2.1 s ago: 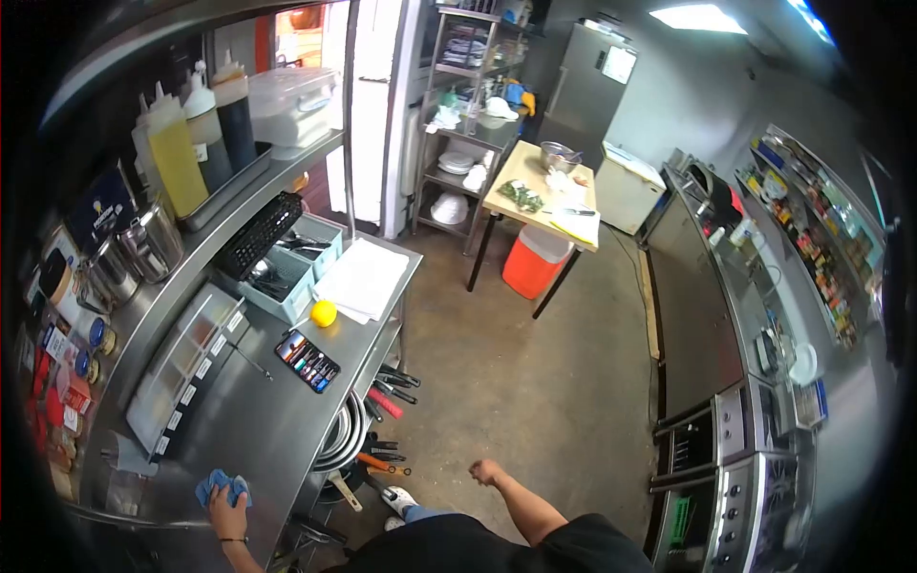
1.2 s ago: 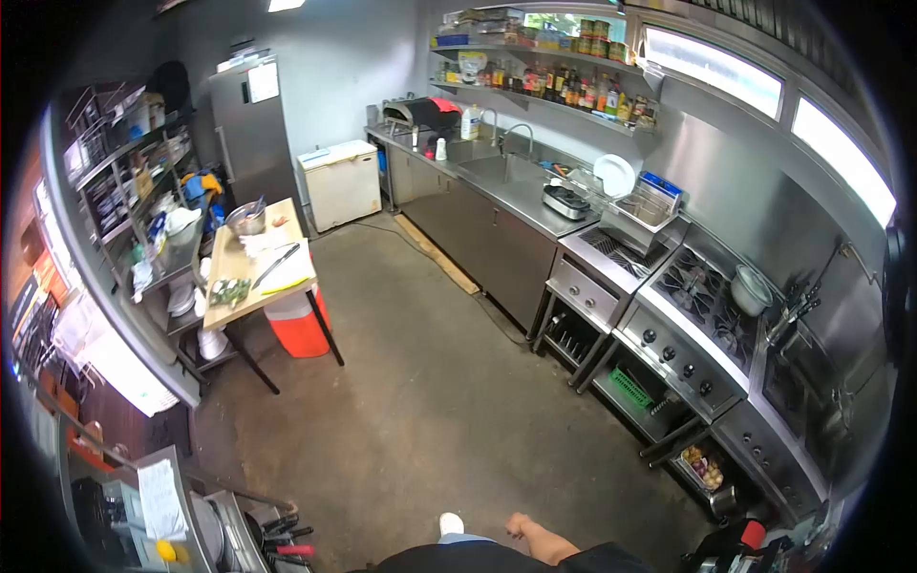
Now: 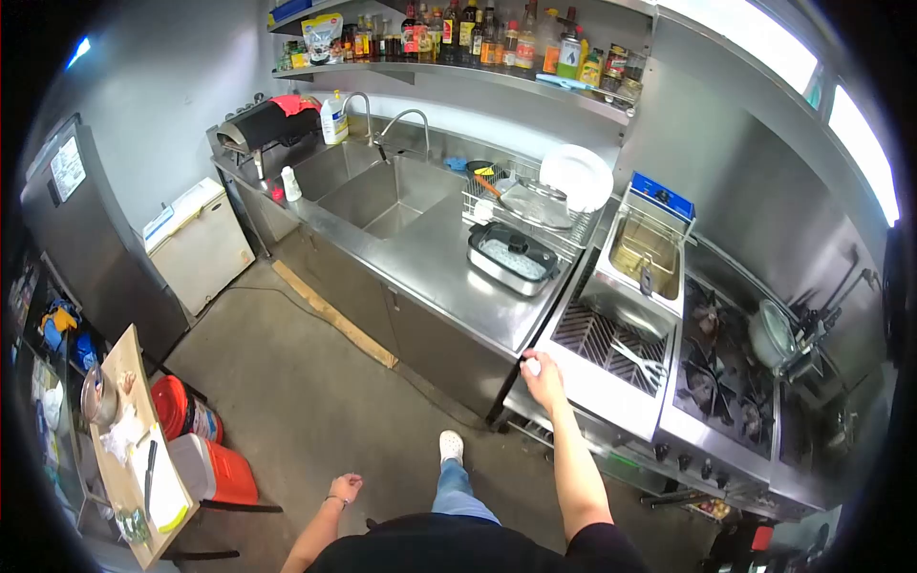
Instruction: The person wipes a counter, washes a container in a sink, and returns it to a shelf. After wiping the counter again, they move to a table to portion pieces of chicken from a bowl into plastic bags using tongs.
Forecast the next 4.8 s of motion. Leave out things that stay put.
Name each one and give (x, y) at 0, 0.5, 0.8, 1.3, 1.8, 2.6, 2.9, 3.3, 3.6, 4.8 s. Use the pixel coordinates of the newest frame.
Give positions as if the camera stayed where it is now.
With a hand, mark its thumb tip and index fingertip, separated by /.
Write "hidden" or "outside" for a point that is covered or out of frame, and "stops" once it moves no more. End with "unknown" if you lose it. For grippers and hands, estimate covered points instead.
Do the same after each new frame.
black and steel lidded electric pan: (512, 258) (508, 255) (508, 252) (508, 252) (508, 254) (461, 260) (366, 314) outside outside hidden
left hand: (360, 482)/(358, 479) (340, 433)/(338, 436) (372, 346)/(367, 350) (450, 239)/(444, 243) (479, 235)/(471, 241) (419, 254)/(416, 253) (333, 344)/(325, 342) outside outside unknown
right hand: (523, 362)/(528, 353) (508, 245)/(508, 231) (513, 234)/(511, 223) (506, 242)/(503, 231) (513, 240)/(527, 222) (505, 251)/(505, 252) (401, 281)/(394, 271) (271, 527)/(262, 519) outside unknown

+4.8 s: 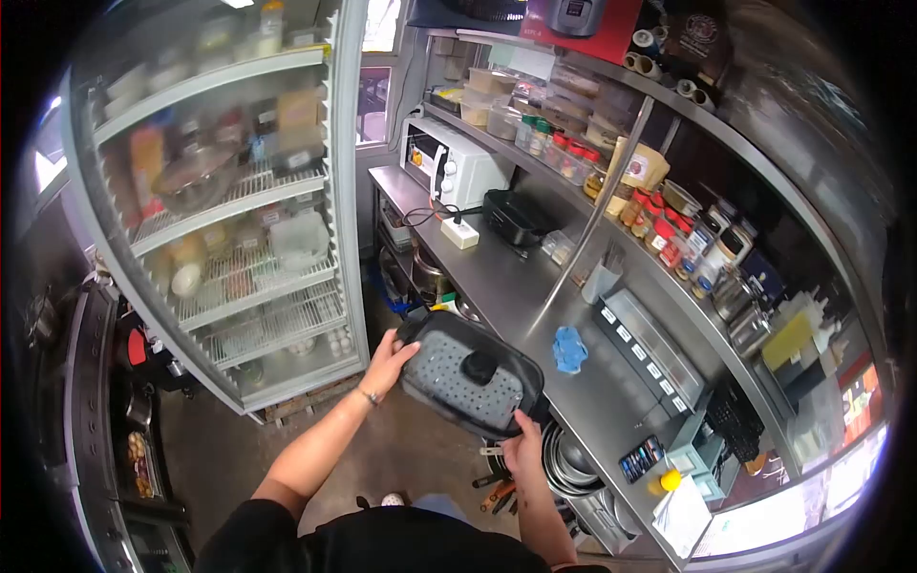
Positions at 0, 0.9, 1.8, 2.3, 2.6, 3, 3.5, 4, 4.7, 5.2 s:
blue cleaning cloth: (570, 350) (570, 350) (570, 350) (570, 350) (570, 350) (570, 350) (570, 350) (570, 350) (513, 311) (460, 265)
black and steel lidded electric pan: (470, 374) (515, 201) (513, 207) (509, 187) (515, 201) stops
left hand: (417, 343)/(408, 329) (460, 274)/(463, 276) (382, 333)/(378, 335) (365, 335)/(360, 337) (347, 358)/(341, 359) (344, 361)/(339, 362) (330, 391)/(328, 391) (331, 373)/(332, 371) (341, 368)/(342, 373) (336, 366)/(335, 368)
right hand: (517, 410)/(514, 398) (539, 209)/(543, 215) (549, 211)/(551, 220) (529, 201)/(546, 203) (491, 199)/(500, 182) (496, 191)/(505, 179) (494, 196)/(502, 181) (539, 310)/(541, 307) (512, 309)/(517, 305) (473, 265)/(470, 261)

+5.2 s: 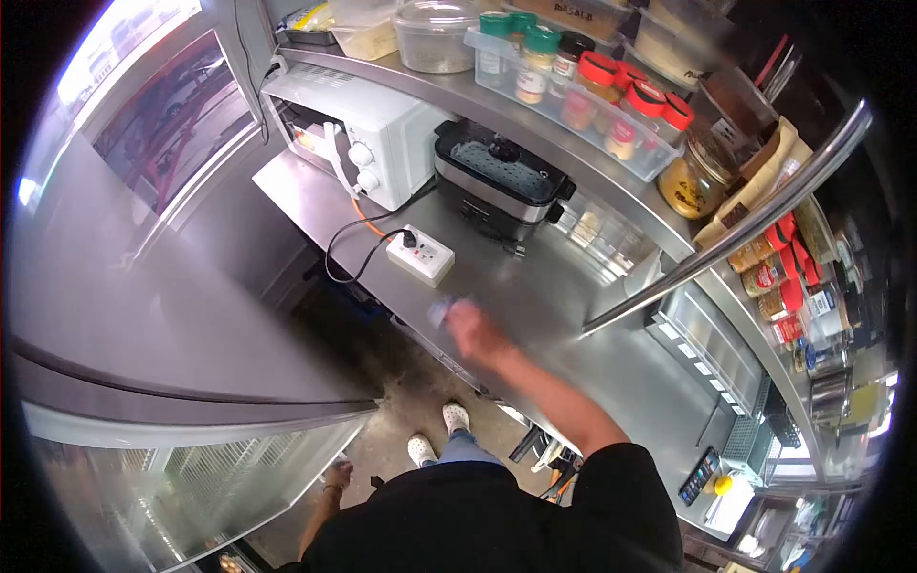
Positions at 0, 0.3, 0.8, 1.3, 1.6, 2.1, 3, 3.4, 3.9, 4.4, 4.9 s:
blue cleaning cloth: (443, 311) (489, 287) (522, 361) (644, 420) (533, 361) (528, 352) hidden hidden hidden hidden hidden
left hand: (350, 462)/(349, 461) (358, 479)/(357, 477) (356, 434)/(359, 435) (382, 439)/(382, 440) (392, 452)/(391, 447) (471, 519)/(465, 516) outside outside outside outside outside
right hand: (465, 322)/(458, 314) (488, 312)/(482, 305) (535, 400)/(533, 387) (641, 436)/(650, 430) (506, 404)/(512, 388) outside outside outside outside outside outside

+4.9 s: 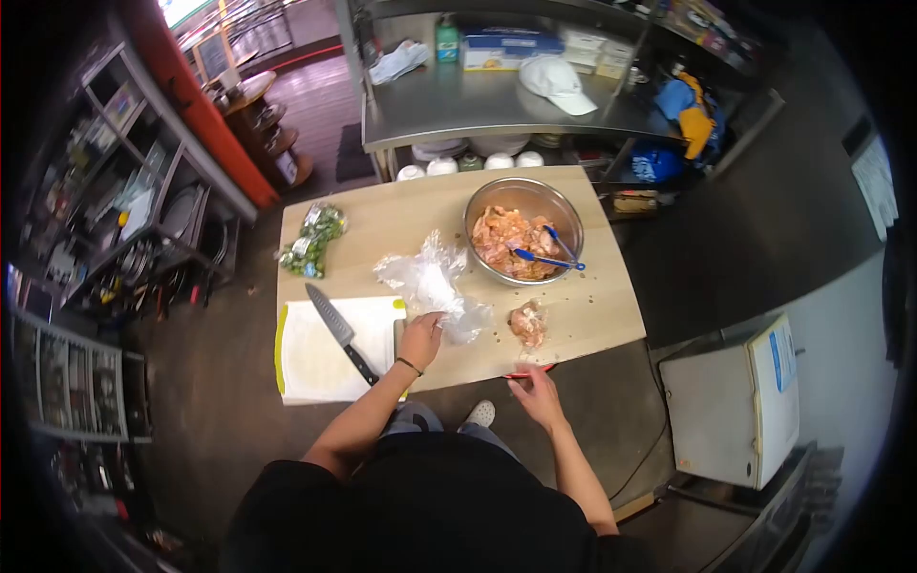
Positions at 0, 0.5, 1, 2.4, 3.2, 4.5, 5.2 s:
clear plastic bag: (456, 312) (455, 338) (425, 318) (442, 293) (453, 315) (461, 323) (457, 324)
left hand: (436, 325)/(438, 314) (430, 349)/(427, 336) (371, 294)/(381, 295) (400, 288)/(408, 288) (432, 298)/(434, 302) (450, 322)/(451, 317) (450, 318)/(451, 311)
right hand: (511, 380)/(519, 362) (489, 319)/(482, 316) (491, 301)/(483, 307) (466, 299)/(467, 303) (457, 309)/(465, 308) stops

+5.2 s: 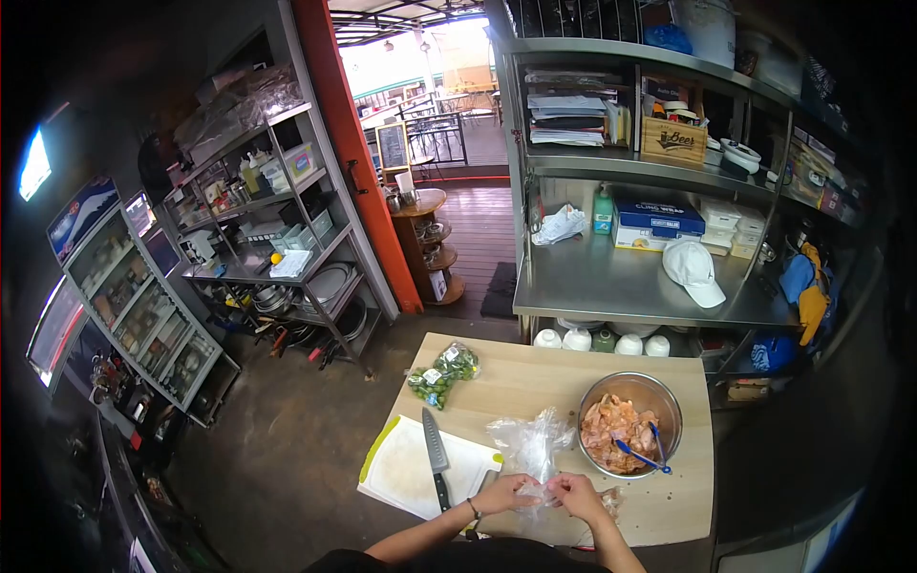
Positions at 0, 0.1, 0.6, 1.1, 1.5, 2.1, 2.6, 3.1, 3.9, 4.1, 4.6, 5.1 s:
clear plastic bag: (539, 497) (540, 494) (541, 483) (541, 481) (543, 472) (542, 472) (545, 473) (570, 481) (553, 481) (548, 483) (546, 476) (559, 471)
blue-tipped tongs: (648, 451) (648, 451) (648, 451) (648, 451) (648, 451) (648, 451) (648, 451) (648, 451) (634, 457) (653, 441) (655, 416) (634, 451)
piece of raw chicken: hidden hidden hidden hidden hidden hidden hidden hidden (651, 414) (651, 414) (647, 403) (611, 439)
left hand: (535, 489)/(540, 482) (529, 487)/(528, 479) (516, 467)/(523, 467) (516, 467)/(518, 464) (511, 462)/(512, 456) (519, 471)/(524, 463) (535, 493)/(531, 462) (550, 488)/(547, 461) (539, 489)/(529, 467) (535, 489)/(526, 469) (531, 488)/(522, 466) (544, 486)/(536, 461)
right hand: (550, 483)/(548, 481) (557, 477)/(552, 475) (549, 489)/(549, 487) (571, 466)/(564, 465) (585, 460)/(577, 461) (559, 486)/(560, 466) (547, 497)/(575, 456) (629, 464)/(645, 445) (643, 466)/(652, 464) (656, 450)/(666, 450) (662, 423)/(663, 430) (652, 461)/(636, 462)

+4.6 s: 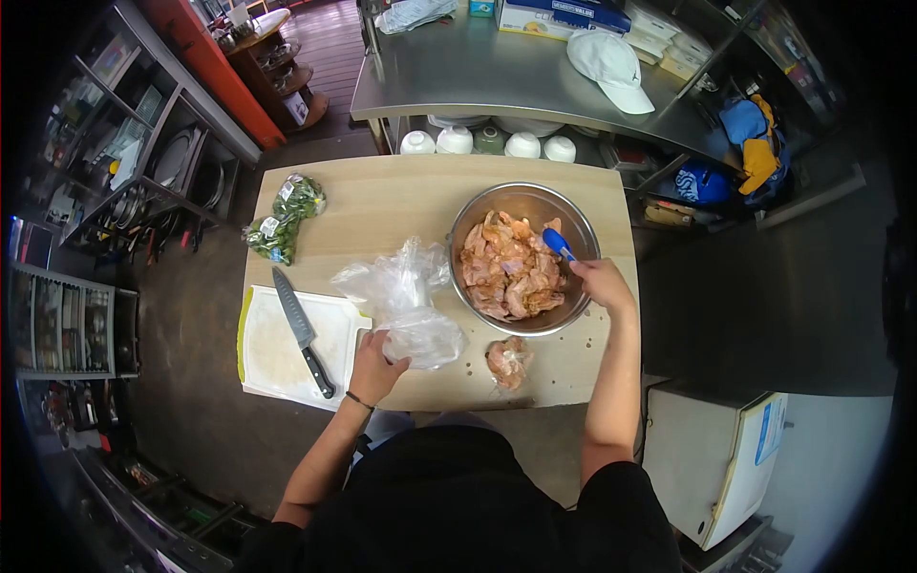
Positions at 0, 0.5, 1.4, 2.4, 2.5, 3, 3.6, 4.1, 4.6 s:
blue-tipped tongs: (563, 249) (534, 311) (543, 308) (587, 262) (585, 270) (531, 275) (526, 245) (556, 280) (469, 352)
piece of raw chicken: (550, 232) (494, 300) (439, 332) (440, 332) (441, 332) (440, 333) (441, 332) (437, 331) hidden
piece of raw chicken: hidden hidden hidden hidden hidden (521, 235) (514, 234) (526, 259) (432, 332)
left hand: (406, 357)/(389, 329) (421, 353)/(404, 319) (419, 359)/(404, 317) (413, 360)/(401, 320) (414, 361)/(401, 320) (414, 362)/(402, 321) (413, 362)/(402, 319) (412, 358)/(396, 315) (400, 361)/(384, 315)
right hand: (574, 260)/(576, 267) (562, 329)/(539, 325) (558, 329)/(566, 308) (592, 282)/(597, 284) (591, 291)/(600, 288) (545, 297)/(555, 275) (537, 263)/(549, 253) (580, 305)/(562, 299) (492, 372)/(504, 345)

